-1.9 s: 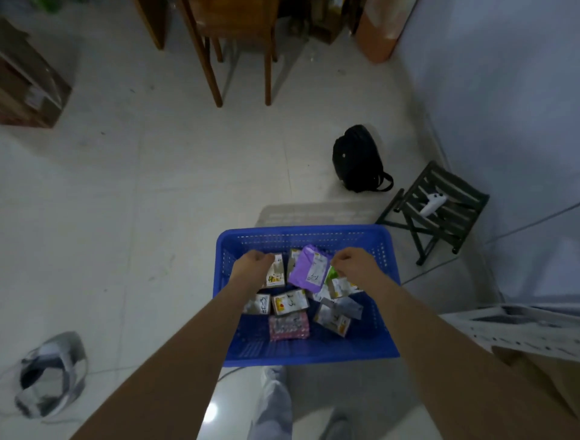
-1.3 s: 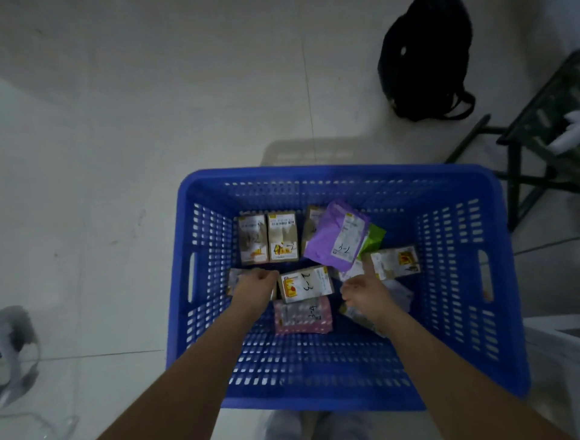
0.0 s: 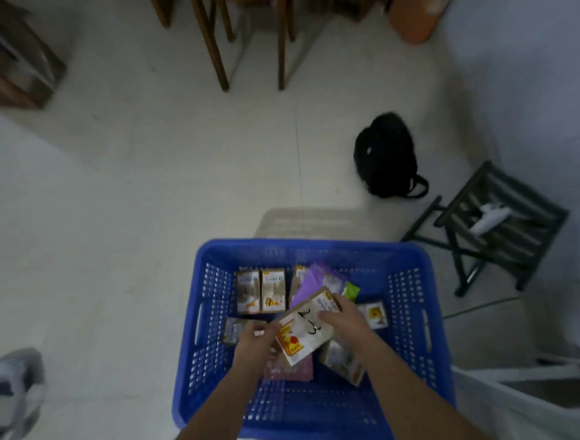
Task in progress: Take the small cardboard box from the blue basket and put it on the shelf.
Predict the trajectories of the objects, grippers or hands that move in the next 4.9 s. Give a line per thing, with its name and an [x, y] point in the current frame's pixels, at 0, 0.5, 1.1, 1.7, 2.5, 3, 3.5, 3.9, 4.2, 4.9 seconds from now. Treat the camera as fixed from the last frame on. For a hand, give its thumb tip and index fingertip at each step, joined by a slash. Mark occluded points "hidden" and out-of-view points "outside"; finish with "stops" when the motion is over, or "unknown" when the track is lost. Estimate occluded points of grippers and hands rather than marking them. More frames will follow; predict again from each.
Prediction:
small cardboard box marked 2-3: [306, 327] outside hidden hidden hidden hidden hidden hidden hidden hidden

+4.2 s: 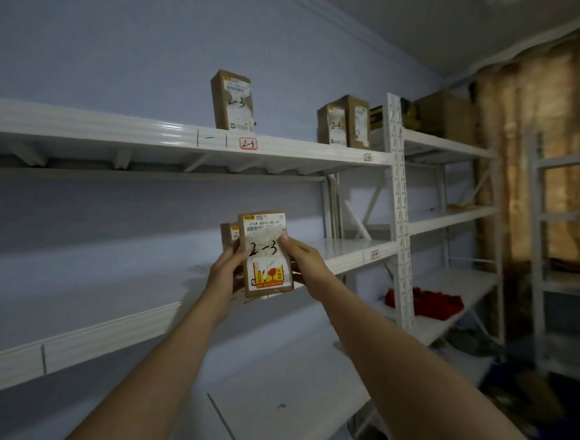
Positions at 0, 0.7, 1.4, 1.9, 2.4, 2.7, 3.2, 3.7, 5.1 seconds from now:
small cardboard box marked 2-3: [266, 253] [289, 180] [215, 72] [201, 92] [202, 96] [201, 97] [207, 100] [218, 102] hidden
left hand: [248, 247]/[253, 239] [274, 176]/[267, 174] [198, 76]/[199, 67] [194, 100]/[178, 87] [196, 119]/[186, 88] [195, 119]/[187, 89] [187, 111]/[167, 83] [176, 180]/[155, 173] unknown
right hand: [280, 236]/[272, 243] [299, 178]/[295, 182] [222, 85]/[225, 79] [209, 102]/[215, 96] [206, 119]/[216, 102] [208, 120]/[216, 102] [220, 115]/[223, 104] [200, 178]/[198, 176] unknown

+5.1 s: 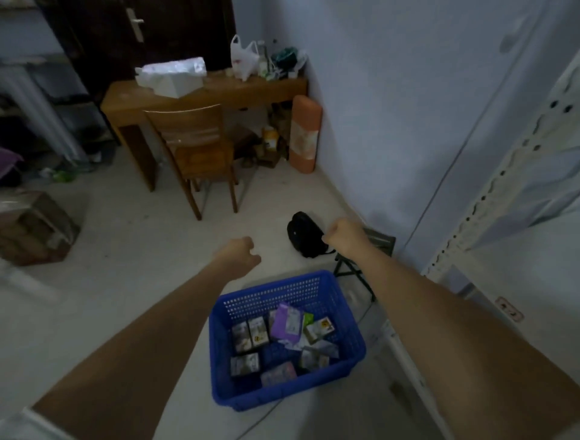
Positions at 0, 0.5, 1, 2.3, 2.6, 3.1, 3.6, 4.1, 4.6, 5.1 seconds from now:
small cardboard box marked 4-3: [245, 365] [245, 365] [245, 365] [250, 363] [249, 348] [215, 241] [156, 39] outside outside outside
left hand: [260, 256]/[251, 246] [266, 261]/[259, 256] [240, 299]/[236, 302] [240, 363]/[233, 367] [237, 342]/[236, 346] [204, 232]/[199, 228] [142, 17]/outside outside outside outside
right hand: [326, 238]/[332, 240] [310, 258]/[314, 261] [282, 301]/[285, 301] [256, 362]/[258, 357] [259, 350]/[260, 346] [231, 251]/[235, 248] [173, 70]/[176, 77] outside outside outside

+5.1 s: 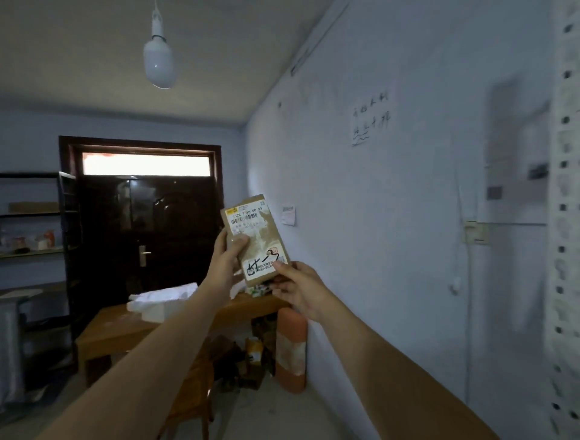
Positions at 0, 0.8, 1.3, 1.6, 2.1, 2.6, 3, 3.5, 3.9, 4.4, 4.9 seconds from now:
small cardboard box marked 4-3: [256, 239] outside hidden hidden hidden hidden hidden hidden hidden hidden hidden
left hand: [249, 240]/[236, 228] outside unknown
right hand: [271, 267]/[274, 269] outside unknown

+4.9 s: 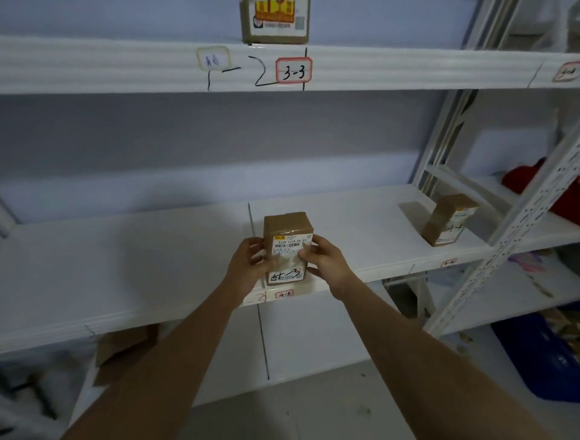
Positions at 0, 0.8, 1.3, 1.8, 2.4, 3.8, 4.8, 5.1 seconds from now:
left hand: [283, 264]/[268, 244] [274, 284]/[256, 266] [264, 273]/[260, 272] [256, 295]/[239, 287] outside outside outside outside
right hand: [301, 254]/[300, 238] [287, 278]/[296, 261] [286, 273]/[294, 264] [287, 289]/[292, 276] [80, 352]/[107, 310] outside outside outside

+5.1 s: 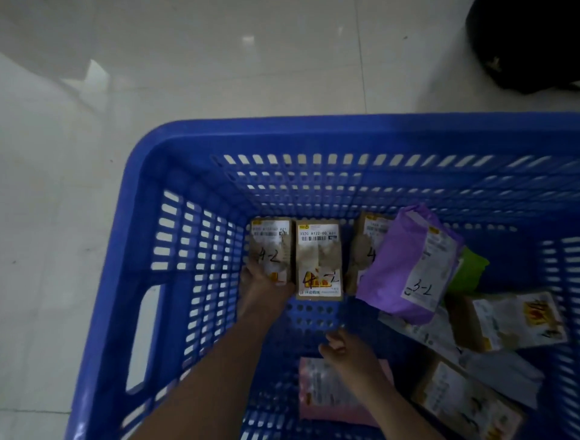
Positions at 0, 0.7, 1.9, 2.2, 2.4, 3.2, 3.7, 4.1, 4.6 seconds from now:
small cardboard box marked 4-2: [271, 251] [298, 182] hidden hidden hidden hidden hidden hidden hidden
left hand: [295, 282]/[249, 255] [401, 328]/[227, 203] unknown
right hand: [319, 344]/[323, 336] [319, 199]/[331, 184] unknown

